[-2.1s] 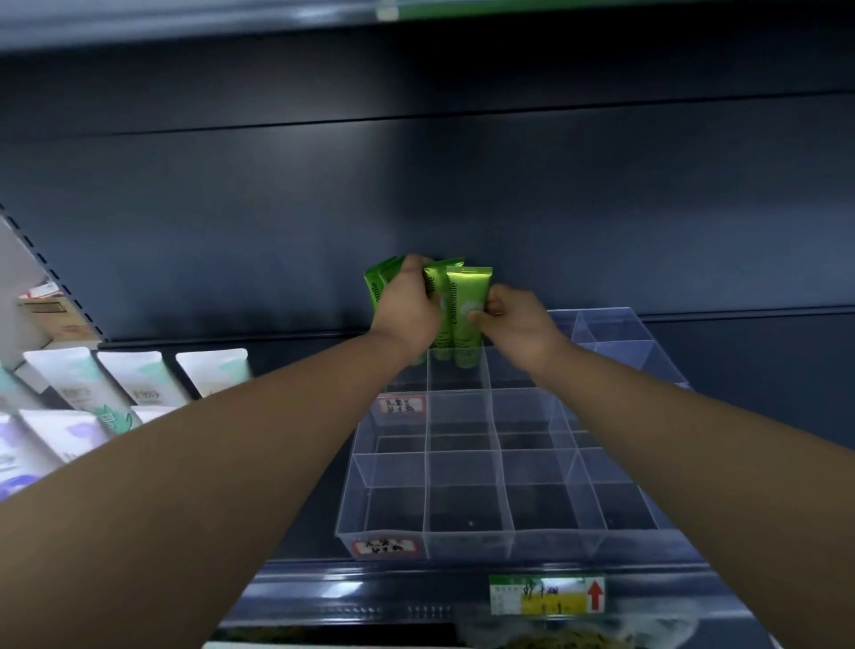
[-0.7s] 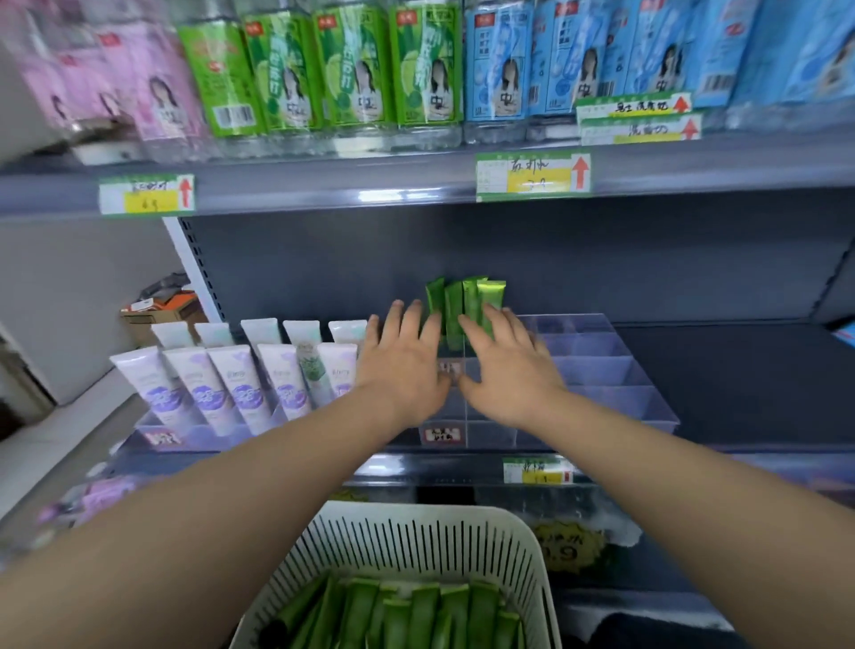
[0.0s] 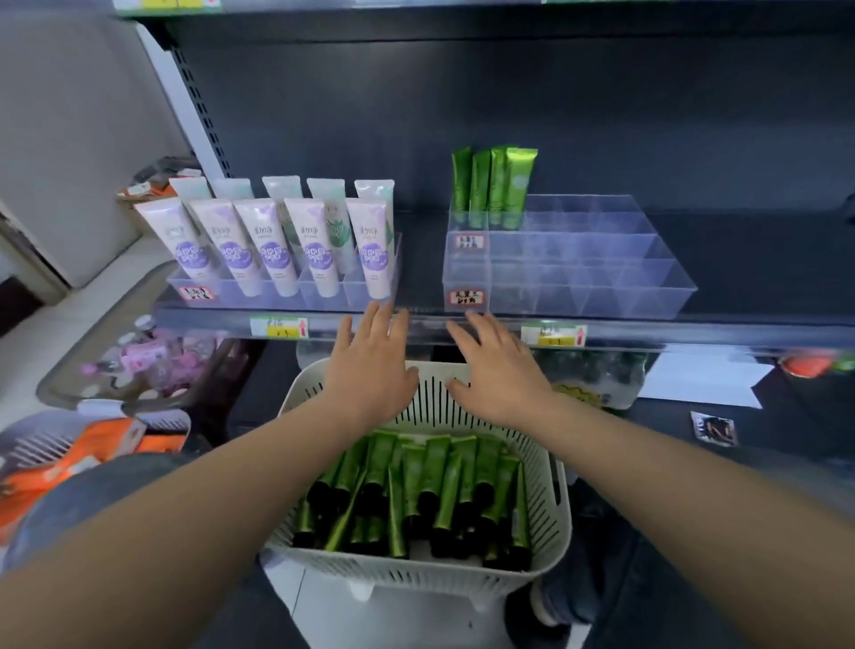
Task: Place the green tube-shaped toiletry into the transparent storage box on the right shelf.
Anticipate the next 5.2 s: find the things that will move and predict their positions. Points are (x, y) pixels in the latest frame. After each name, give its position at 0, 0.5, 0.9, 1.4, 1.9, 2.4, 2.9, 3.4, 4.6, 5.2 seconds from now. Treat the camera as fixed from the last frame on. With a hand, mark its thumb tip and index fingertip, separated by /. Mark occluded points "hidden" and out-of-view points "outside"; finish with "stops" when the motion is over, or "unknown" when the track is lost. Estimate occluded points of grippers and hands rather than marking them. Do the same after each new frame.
green tube with black cap: (413, 479) (413, 479) (413, 479) (413, 479) (412, 486) (410, 479) (407, 450) (426, 393) (536, 210) (560, 154)
green tube with black cap: (434, 472) (434, 472) (434, 472) (434, 472) (432, 481) (431, 469) (437, 440) (471, 388) (578, 218) (592, 156)
left hand: (417, 360)/(403, 300) (404, 437)/(395, 405) (400, 450)/(394, 454) (406, 451)/(404, 453) (405, 454)/(404, 457) (403, 451)/(408, 446) (399, 425)/(405, 416) (421, 361)/(429, 350) (521, 174)/(532, 165) (540, 127)/(556, 121)
right hand: (442, 376)/(449, 314) (442, 447)/(451, 412) (440, 450)/(451, 455) (432, 445)/(440, 446) (426, 459)/(443, 442) (433, 449)/(436, 433) (439, 427)/(441, 422) (470, 375)/(469, 363) (574, 204)/(579, 203) (590, 156)/(586, 148)

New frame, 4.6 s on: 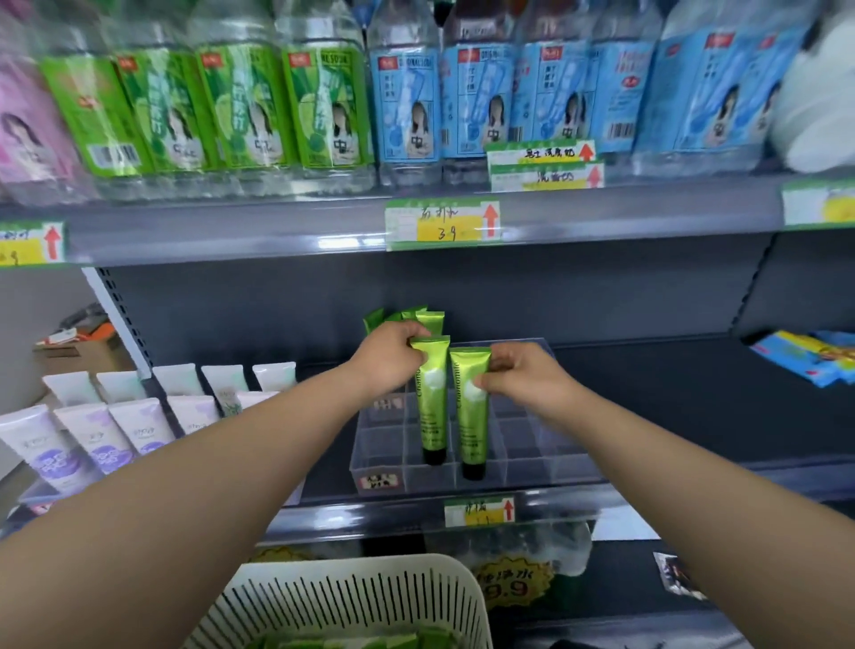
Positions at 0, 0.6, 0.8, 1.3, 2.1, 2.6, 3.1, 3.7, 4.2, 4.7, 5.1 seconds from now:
green tube with black cap: (432, 399) (456, 331) (458, 322) (457, 314) (456, 335) stops
green tube with black cap: (472, 411) (483, 338) (481, 324) (477, 314) (471, 339) (470, 341) stops
left hand: (420, 354)/(431, 341) (439, 299)/(455, 291) (443, 292)/(457, 283) (448, 287)/(460, 279) (445, 310)/(458, 303) (442, 308)/(455, 302) (453, 320)/(457, 293) (440, 353)/(436, 303) (398, 405)/(388, 347) (343, 529)/(326, 458) (333, 628)/(315, 555)
right hand: (473, 382)/(481, 376) (489, 323)/(485, 315) (488, 315)/(485, 307) (483, 306)/(481, 294) (480, 328)/(470, 323) (478, 328)/(465, 316) (468, 329)/(475, 296) (442, 359)/(452, 308) (397, 419)/(413, 358) (350, 540)/(366, 457) outside/(361, 561)

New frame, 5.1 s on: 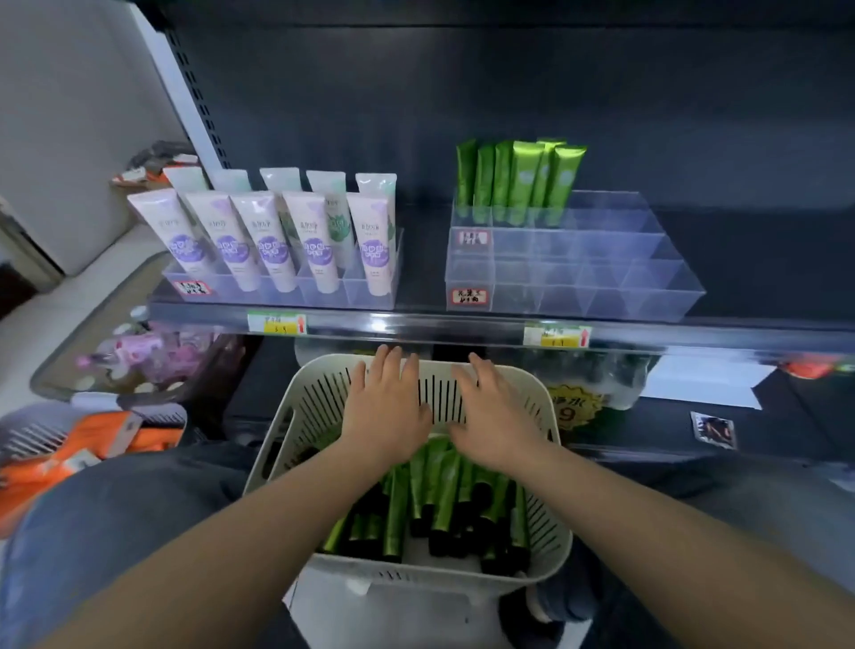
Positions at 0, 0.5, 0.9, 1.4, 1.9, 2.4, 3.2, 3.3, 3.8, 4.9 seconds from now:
green tube with black cap: hidden hidden (394, 525) (394, 525) (402, 523) (405, 494) (442, 412) (452, 401) (514, 323) (610, 161)
green tube with black cap: (448, 498) (448, 498) (448, 498) (448, 498) (441, 500) (444, 485) (488, 410) (499, 400) (560, 337) (649, 184)
left hand: (429, 397)/(412, 346) (419, 448)/(405, 414) (407, 456)/(400, 452) (404, 460)/(401, 469) (404, 468)/(402, 474) (400, 461)/(399, 465) (443, 385)/(447, 371) (454, 371)/(458, 358) (514, 292)/(519, 285) (607, 114)/(614, 111)
right hand: (444, 422)/(451, 356) (443, 466)/(451, 433) (440, 470)/(452, 450) (438, 473)/(445, 459) (440, 482)/(443, 467) (442, 470)/(452, 455) (492, 395)/(494, 386) (499, 382)/(501, 370) (551, 312)/(555, 299) (648, 160)/(646, 156)

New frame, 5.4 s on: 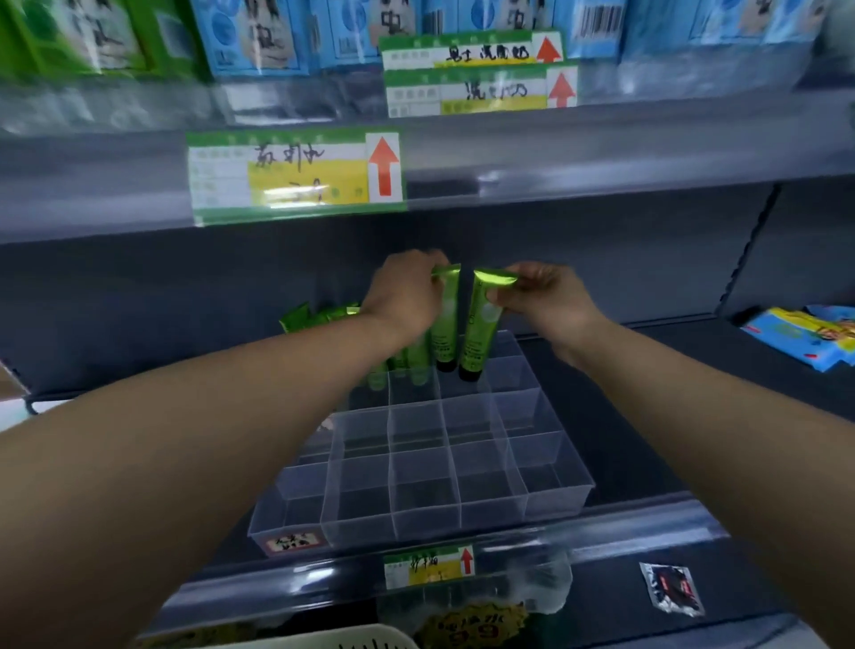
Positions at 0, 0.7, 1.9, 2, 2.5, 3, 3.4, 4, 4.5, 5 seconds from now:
green tube with black cap: (445, 317) (445, 322) (444, 337) stops
green tube with black cap: (481, 324) (471, 319) (463, 337) stops
left hand: (436, 271)/(449, 268) (442, 286)/(450, 281) (432, 304)/(453, 277) (432, 308)/(452, 275) (412, 357)/(419, 281) (328, 456)/(322, 358) (239, 606)/(216, 479) outside/(171, 645) outside outside
right hand: (490, 296)/(488, 281) (474, 300)/(472, 288) (475, 311)/(464, 288) (474, 313)/(465, 283) (431, 351)/(442, 292) (339, 446)/(359, 347) (249, 585)/(272, 447) outside/(273, 627) outside outside

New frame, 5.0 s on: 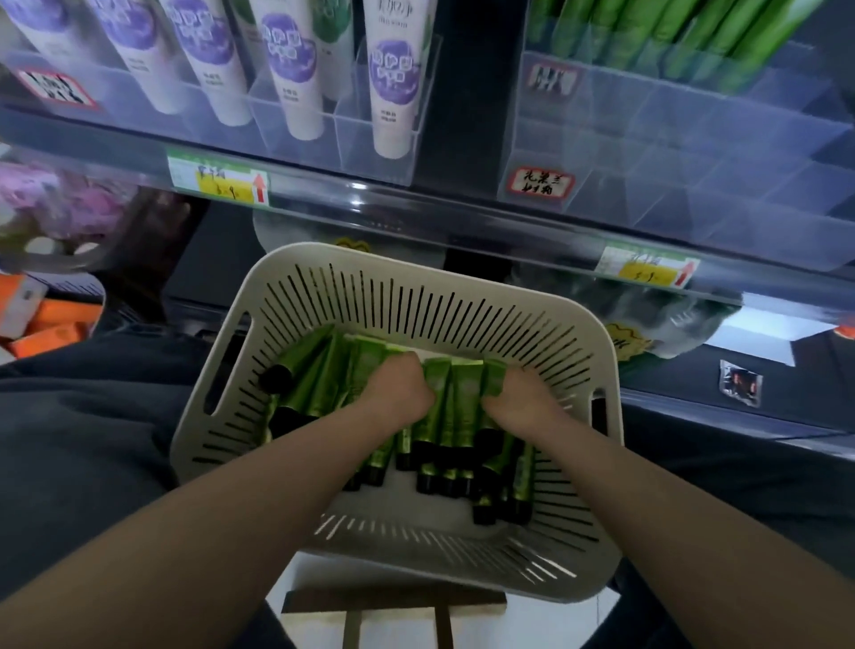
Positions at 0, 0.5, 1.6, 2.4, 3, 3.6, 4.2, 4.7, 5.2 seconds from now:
green tube with black cap: (430, 408) (430, 408) (435, 410) (430, 403) (460, 358) (561, 250) (820, 44) outside outside
green tube with black cap: (465, 412) (464, 412) (464, 412) (471, 405) (510, 382) (627, 286) outside outside outside
left hand: (423, 387)/(418, 385) (435, 382)/(429, 387) (451, 396)/(431, 396) (440, 394)/(439, 388) (467, 335)/(465, 331) (582, 211)/(569, 209) outside/(789, 11) outside outside
right hand: (488, 397)/(488, 410) (461, 383)/(474, 378) (457, 391)/(466, 385) (466, 382)/(469, 370) (507, 349)/(512, 330) (636, 241)/(635, 218) outside outside outside

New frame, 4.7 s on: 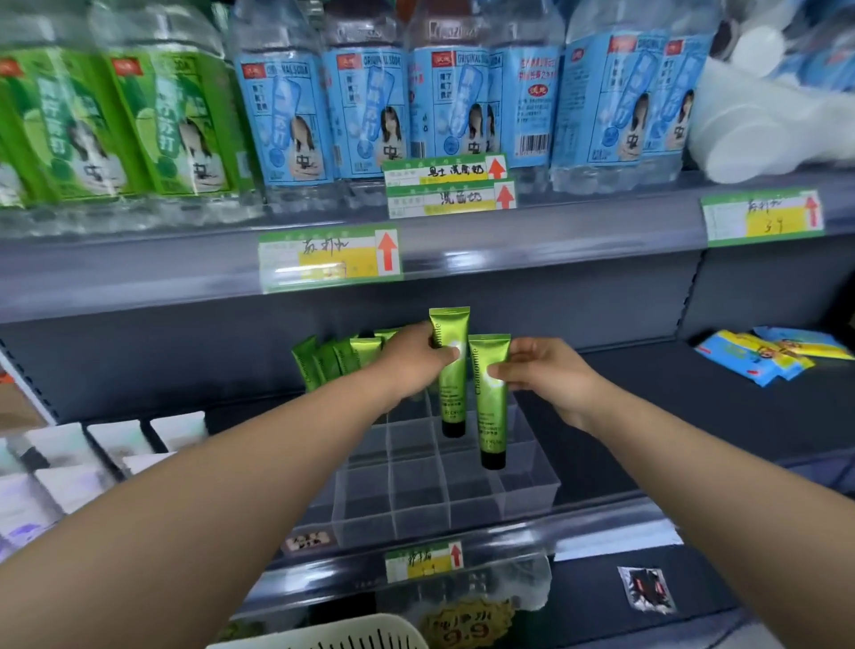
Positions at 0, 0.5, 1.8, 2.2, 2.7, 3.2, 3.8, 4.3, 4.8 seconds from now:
green tube with black cap: (452, 371) (474, 326) (473, 341) (473, 352) stops
green tube with black cap: (490, 400) (500, 348) (490, 351) stops
left hand: (459, 347)/(453, 344) (479, 305)/(473, 308) (474, 328)/(467, 324) (467, 333)/(469, 325) (468, 335)/(468, 310) (465, 354)/(462, 303) (400, 442)/(386, 369) (285, 615)/(267, 515) outside
right hand: (488, 373)/(484, 362) (497, 330)/(513, 325) (491, 343)/(495, 339) (489, 347)/(492, 342) (496, 343)/(493, 334) (475, 360)/(483, 320) (394, 441)/(412, 377) (301, 602)/(321, 504) outside

